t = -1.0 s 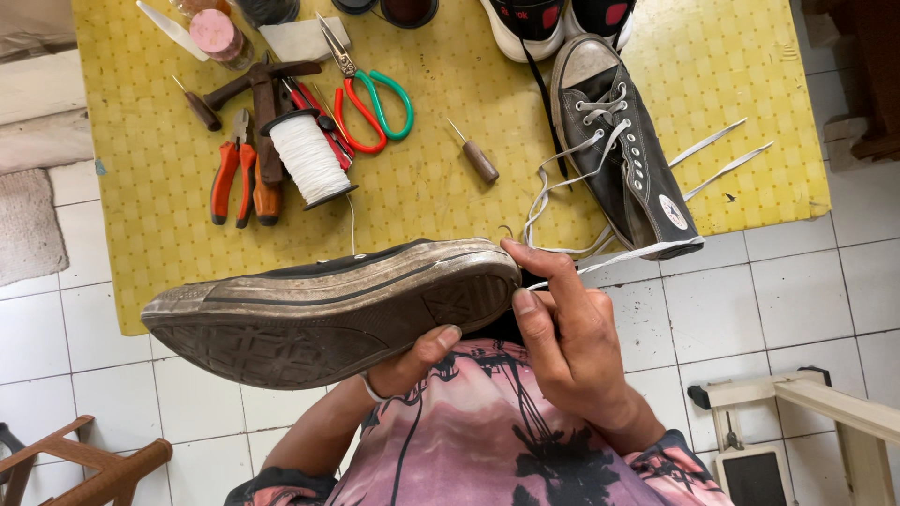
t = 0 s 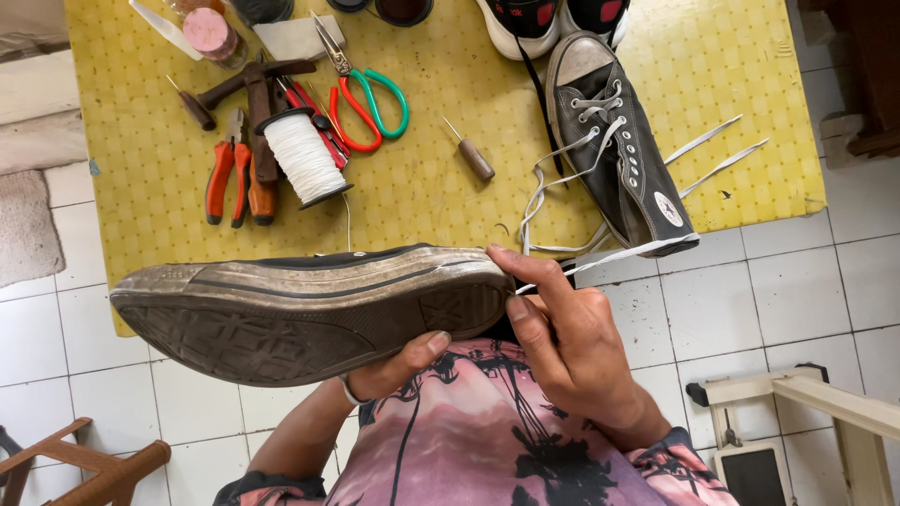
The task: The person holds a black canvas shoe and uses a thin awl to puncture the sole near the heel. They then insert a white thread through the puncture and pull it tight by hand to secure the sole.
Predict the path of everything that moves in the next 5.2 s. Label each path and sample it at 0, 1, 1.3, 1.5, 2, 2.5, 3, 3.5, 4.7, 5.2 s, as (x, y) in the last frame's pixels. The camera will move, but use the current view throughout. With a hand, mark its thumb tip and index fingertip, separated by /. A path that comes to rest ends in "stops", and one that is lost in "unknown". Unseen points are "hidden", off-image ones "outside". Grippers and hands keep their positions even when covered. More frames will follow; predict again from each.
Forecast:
black canvas shoe with worn brown sole: (312, 315) (293, 297) (292, 255) (291, 247) (283, 244) (263, 251) (256, 243) (255, 236) (271, 215) (278, 210)
left hand: (453, 342)/(482, 323) (439, 351)/(463, 337) (418, 324)/(410, 289) (420, 294)/(396, 249) (436, 294)/(414, 253) (437, 314)/(425, 290) (439, 317)/(436, 288) (436, 322)/(436, 287) (435, 322)/(431, 287) (446, 317)/(432, 282)
right hand: (518, 308)/(495, 258) (513, 319)/(493, 282) (498, 306)/(471, 255) (498, 300)/(470, 246) (508, 306)/(482, 252) (500, 311)/(483, 265) (499, 315)/(484, 271) (493, 316)/(481, 282) (488, 320)/(483, 298) (487, 312)/(478, 290)

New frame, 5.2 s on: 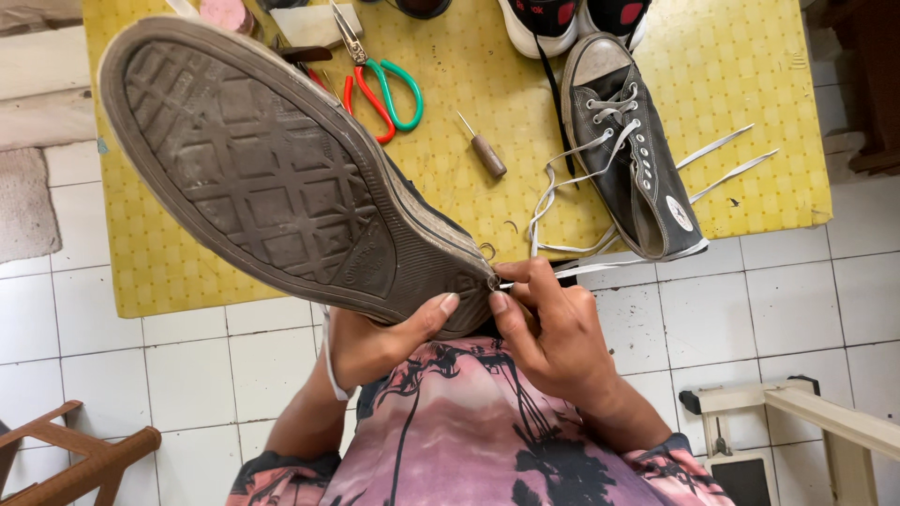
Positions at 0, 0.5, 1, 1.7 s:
black canvas shoe with worn brown sole: (298, 194) (336, 197) (357, 201) (373, 216)
thin awl with brown wooden handle: (509, 292) (522, 313) (519, 299) (534, 311)
left hand: (460, 310)/(447, 274) (404, 268)/(402, 201) (410, 280)/(403, 232) (407, 269)/(433, 230)
right hand: (502, 307)/(492, 285) (493, 307)/(484, 286) (490, 308)/(500, 284) (538, 327)/(521, 285)

